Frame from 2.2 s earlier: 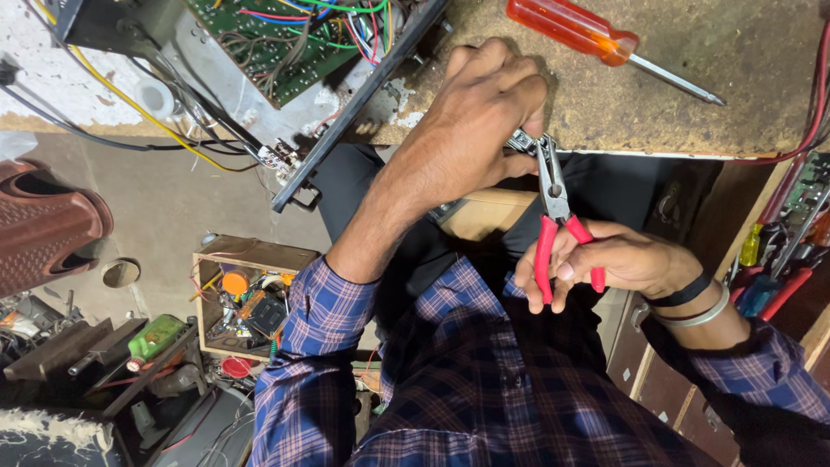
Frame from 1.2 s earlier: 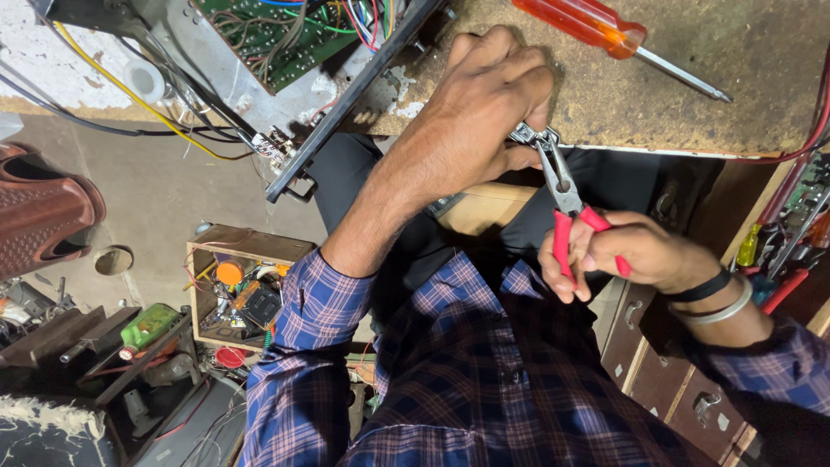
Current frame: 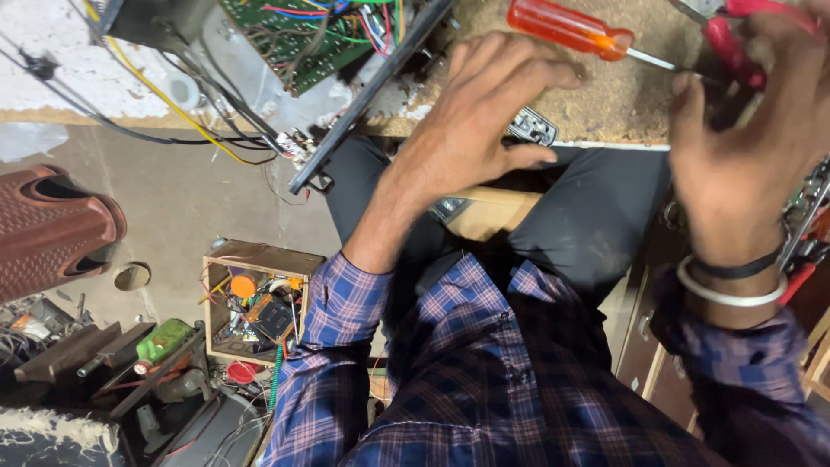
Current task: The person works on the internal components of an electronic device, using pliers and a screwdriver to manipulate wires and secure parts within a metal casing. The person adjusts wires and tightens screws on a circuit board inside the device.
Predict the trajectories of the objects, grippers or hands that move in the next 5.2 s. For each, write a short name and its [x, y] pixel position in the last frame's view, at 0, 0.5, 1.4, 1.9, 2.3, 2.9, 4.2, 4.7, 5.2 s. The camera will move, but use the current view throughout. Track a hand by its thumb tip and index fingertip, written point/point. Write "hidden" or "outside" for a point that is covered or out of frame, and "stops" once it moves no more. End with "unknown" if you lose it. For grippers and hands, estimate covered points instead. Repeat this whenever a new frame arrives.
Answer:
small black media player module with green circuit board: [525, 125] [499, 137] [502, 141] [500, 139] [502, 142] [509, 138] [446, 109] [440, 103] [458, 100]
open metal amplifier chassis with wiring: [298, 36] [298, 36] [298, 36] [298, 36] [298, 36] [298, 36] [345, 61] [324, 45] [340, 44]
left hand: [550, 172]/[572, 84] [461, 145]/[449, 114] [468, 153]/[465, 136] [471, 146]/[459, 139] [477, 147]/[462, 143] [483, 148]/[465, 123] [397, 151]/[360, 141] [400, 151]/[360, 148] [406, 153]/[366, 148]
right hand: [688, 105]/[727, 66] [530, 153]/[541, 136] [535, 150]/[537, 133] [527, 150]/[537, 132] [512, 154]/[535, 137] [528, 155]/[549, 125] [491, 101]/[499, 80] [484, 90]/[521, 69] [499, 97]/[528, 14]

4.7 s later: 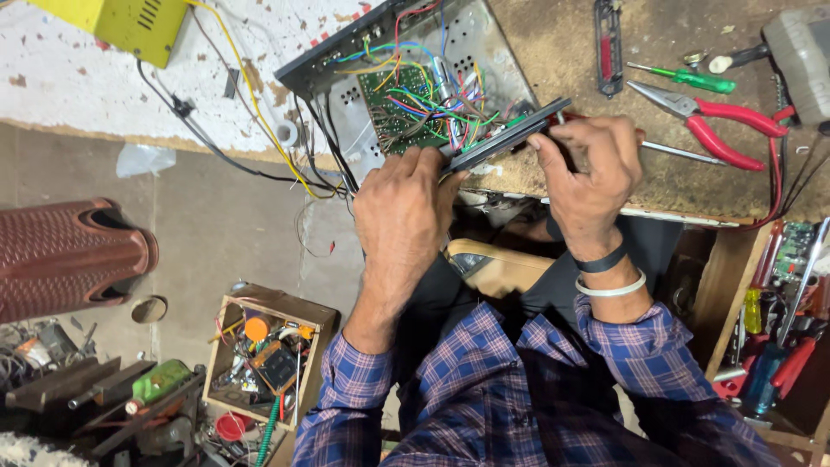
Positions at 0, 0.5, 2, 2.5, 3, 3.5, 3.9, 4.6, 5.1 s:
small black media player module with green circuit board: [499, 144] [512, 144] [505, 137] [526, 134] [548, 130] hidden hidden hidden hidden
open metal amplifier chassis with wiring: [415, 97] [426, 98] [426, 103] [417, 103] [409, 96] [445, 86] [457, 75] [425, 94] [402, 125]
left hand: [465, 177]/[434, 172] [467, 181]/[438, 173] [462, 178]/[440, 166] [528, 146]/[508, 119] [504, 151]/[526, 109] [538, 176]/[522, 119] [554, 156]/[550, 111] [522, 144]/[527, 113] [500, 203]/[502, 160]
right hand: [531, 139]/[563, 124] [541, 145]/[569, 87] [542, 134]/[557, 111] [534, 137]/[554, 118] [544, 138]/[564, 111] [550, 164]/[566, 124] [563, 155]/[586, 114] [545, 142]/[562, 112] [537, 164]/[546, 144]

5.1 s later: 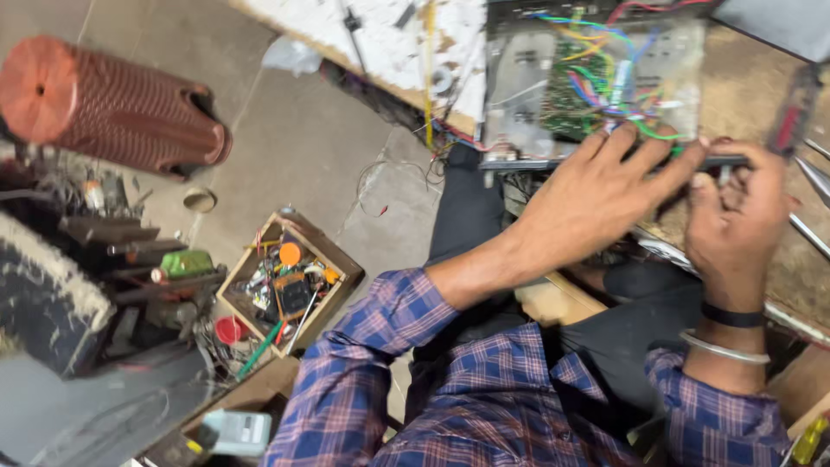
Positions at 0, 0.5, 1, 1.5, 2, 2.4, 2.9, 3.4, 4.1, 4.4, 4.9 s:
open metal amplifier chassis with wiring: [594, 80] [583, 112] [621, 87] [611, 75] [619, 115] [622, 45] [643, 46] [635, 80] [618, 72] [627, 62] [685, 45]
left hand: [648, 192]/[685, 148] [388, 2]/[376, 6] outside/[353, 20] outside/[356, 9] outside [772, 172]/[782, 111] outside [679, 202]/[734, 131] [695, 176]/[702, 130] [699, 163]/[708, 122] [711, 154]/[718, 131]
right hand: [695, 177]/[718, 160] [687, 175]/[719, 148] [712, 164]/[748, 134] [705, 160]/[742, 127] [699, 174]/[741, 147] [718, 165]/[762, 134] [709, 186]/[738, 161] [706, 182]/[743, 152] [716, 175]/[754, 147] [721, 173]/[751, 153] [757, 187]/[822, 147]

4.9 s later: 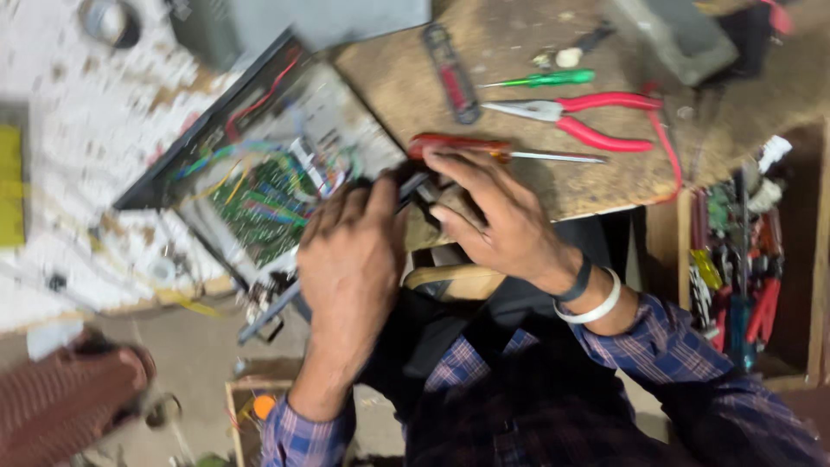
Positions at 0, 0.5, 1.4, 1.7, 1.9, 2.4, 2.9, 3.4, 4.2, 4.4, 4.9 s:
open metal amplifier chassis with wiring: [272, 188] [305, 167] [336, 141] [356, 124] [373, 133] [377, 140] [349, 148] [334, 142] [326, 145] [306, 158] [289, 162]
red-handled cutters with dark jaws: [763, 309] [763, 309] [819, 296] [829, 290] [827, 268] [822, 320] stops
left hand: [395, 210]/[381, 190] [425, 198]/[400, 173] [425, 182]/[392, 151] [428, 179]/[394, 166] [437, 177]/[402, 172] [416, 194]/[379, 159] [374, 191]/[348, 147] [367, 185]/[329, 134] [432, 181]/[408, 153] [423, 191]/[402, 168] [407, 194]/[399, 169]
right hand: [444, 208]/[440, 159] outside [808, 310]/[826, 287] outside outside [737, 274]/[750, 258] [753, 308]/[738, 276] [704, 342]/[702, 335] [714, 364]/[706, 347] [719, 359]/[731, 350] [738, 345]/[742, 335]

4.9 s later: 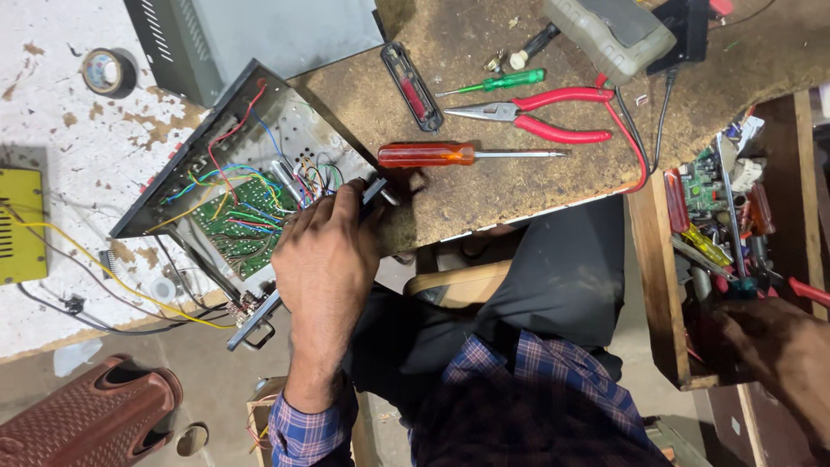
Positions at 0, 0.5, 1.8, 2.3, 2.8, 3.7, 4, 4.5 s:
open metal amplifier chassis with wiring: [246, 201] [241, 219] [234, 214] [234, 209] [235, 210] [226, 214] stops
left hand: [362, 217]/[352, 194] [357, 214]/[340, 207] [336, 211]/[328, 213] [335, 206]/[321, 203] [328, 201]/[321, 203] [334, 207]/[321, 187] [327, 209]/[324, 188] [343, 218]/[327, 183]
right hand: [726, 326]/[730, 316] [549, 246]/[550, 234] [372, 204]/[384, 158] [389, 203]/[386, 159] [398, 197]/[403, 153] [398, 212]/[396, 202] [491, 148]/[491, 135] [364, 206]/[357, 199]

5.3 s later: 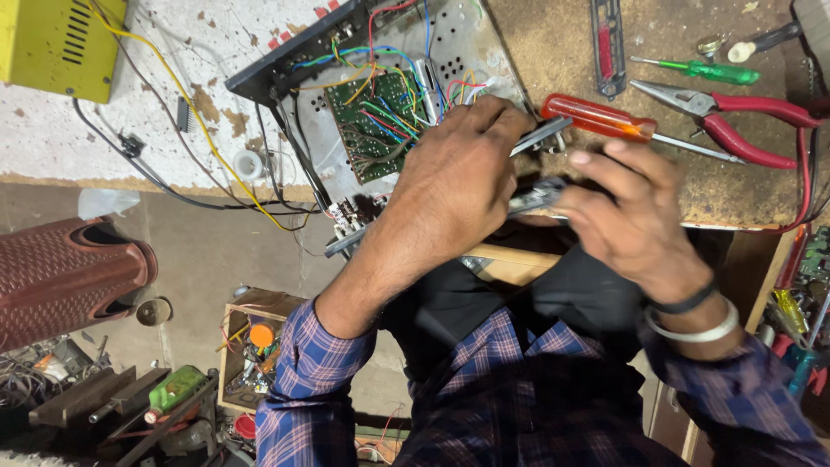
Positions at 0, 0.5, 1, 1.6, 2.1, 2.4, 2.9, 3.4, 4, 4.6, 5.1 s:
small black media player module with green circuit board: [534, 198] [641, 155] [641, 155] [641, 155] [641, 155] [641, 155] [641, 155] [644, 152] [584, 237] [511, 276] [502, 203]
open metal amplifier chassis with wiring: [386, 119] [391, 95] [393, 98] [392, 102] [389, 101] [390, 119] stops
left hand: [504, 166]/[526, 124] [520, 131]/[537, 123] [530, 131]/[538, 120] [529, 140]/[532, 128] [518, 131]/[527, 125] [497, 174]/[490, 151] [518, 218]/[511, 208] [590, 184]/[570, 154] [538, 251]/[523, 240] [481, 304]/[470, 295] [476, 242]/[465, 230]
right hand: [553, 205]/[562, 202] [625, 157]/[634, 159] [557, 144]/[532, 158] [551, 152]/[538, 156] [599, 198]/[590, 187] [543, 169]/[554, 144] [651, 144]/[652, 134] [674, 179]/[679, 167] [661, 200]/[667, 185] [566, 244]/[569, 234] [557, 179]/[569, 169]

